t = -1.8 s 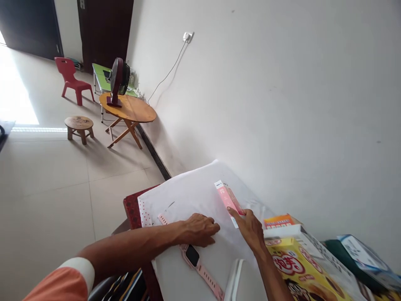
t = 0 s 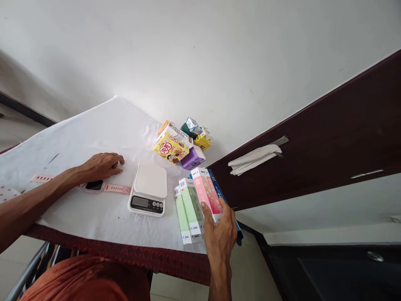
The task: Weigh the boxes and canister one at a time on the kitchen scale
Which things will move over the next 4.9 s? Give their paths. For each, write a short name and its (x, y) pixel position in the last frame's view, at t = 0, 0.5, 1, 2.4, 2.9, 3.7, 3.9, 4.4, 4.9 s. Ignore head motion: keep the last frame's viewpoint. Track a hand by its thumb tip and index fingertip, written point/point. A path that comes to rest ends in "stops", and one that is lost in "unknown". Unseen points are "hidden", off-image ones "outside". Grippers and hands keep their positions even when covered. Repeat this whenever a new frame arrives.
pink toothpaste box: (207, 194) (200, 197) (199, 200) (162, 183) (160, 182) (160, 157) (135, 135) (128, 122) (127, 117)
right hand: (205, 203)/(218, 197) (197, 205)/(211, 199) (207, 210)/(219, 204) (165, 192)/(178, 181) (159, 191)/(170, 180) (158, 167)/(168, 157) (137, 144)/(144, 135) (130, 127)/(133, 121) (128, 122)/(134, 114)

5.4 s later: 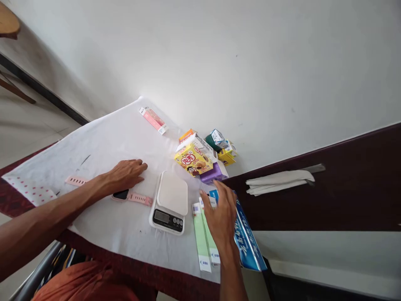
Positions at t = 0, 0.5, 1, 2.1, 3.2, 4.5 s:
green toothpaste box: (210, 237) (219, 227) (181, 201) (180, 185) (156, 118) (158, 117)
right hand: (203, 190)/(211, 180) (218, 236)/(227, 227) (183, 213)/(192, 200) (181, 197)/(190, 185) (157, 123)/(162, 119) (169, 162)/(175, 150)

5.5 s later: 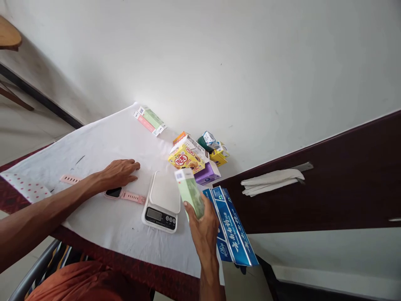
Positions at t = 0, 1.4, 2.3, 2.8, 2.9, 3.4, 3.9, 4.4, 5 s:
green toothpaste box: (190, 193) (169, 187) (160, 112) (156, 115) stops
blue toothpaste box: (236, 227) (236, 227) (236, 227) (236, 227) (236, 227) (236, 227) (228, 218) (222, 210) (167, 189)
right hand: (188, 201)/(199, 193) (172, 196)/(180, 186) (163, 118)/(169, 114) (156, 124)/(164, 118) (156, 125)/(163, 119) (155, 131)/(165, 120) (226, 213)/(241, 214) (223, 216)/(234, 208) (172, 198)/(180, 184)

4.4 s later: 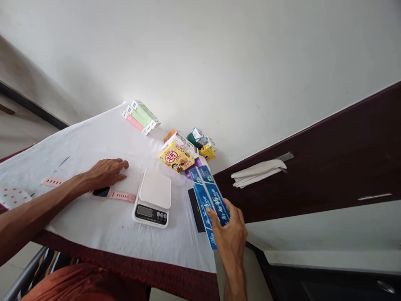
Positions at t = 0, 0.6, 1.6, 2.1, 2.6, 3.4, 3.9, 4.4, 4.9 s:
blue toothpaste box: (211, 203) (145, 183) (146, 172) (109, 131) (100, 127) (120, 128) stops
blue toothpaste box: (195, 209) (195, 209) (195, 209) (195, 209) (195, 209) (195, 209) (195, 209) (207, 214) (184, 201)
right hand: (209, 207)/(220, 199) (160, 194)/(168, 180) (160, 185)/(169, 175) (124, 141)/(132, 135) (110, 136)/(117, 130) (125, 135)/(132, 128) (173, 169)/(181, 161) (202, 208)/(211, 205) (184, 204)/(193, 193)

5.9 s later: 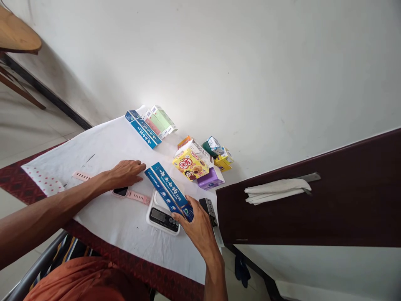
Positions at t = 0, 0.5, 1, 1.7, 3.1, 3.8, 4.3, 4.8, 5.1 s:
blue toothpaste box: (169, 191) (173, 190) (169, 128) (141, 123) (146, 121) (149, 124) stops
black and silver box: (211, 219) (211, 219) hidden hidden hidden hidden (210, 219) (200, 202) (167, 193)
right hand: (175, 211)/(183, 194) (181, 206)/(189, 197) (176, 144)/(184, 143) (148, 136)/(156, 132) (151, 139)/(157, 128) (192, 175)/(202, 166) (208, 226)/(215, 223) (202, 213)/(207, 204) (172, 204)/(177, 192)

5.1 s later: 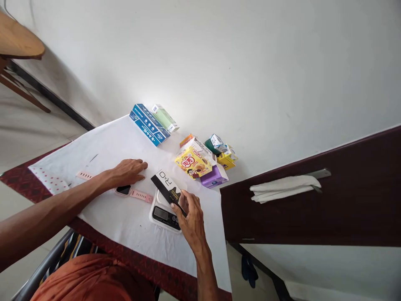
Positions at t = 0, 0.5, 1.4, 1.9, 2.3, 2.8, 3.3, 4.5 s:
black and silver box: (170, 191) (173, 193) (160, 121) (156, 119) stops
right hand: (175, 203)/(179, 190) (176, 204)/(185, 191) (160, 130)/(167, 125) (156, 124)/(162, 122) (156, 126)/(165, 120) (178, 158)/(184, 150) (219, 168)/(229, 165) (223, 166)/(223, 170)

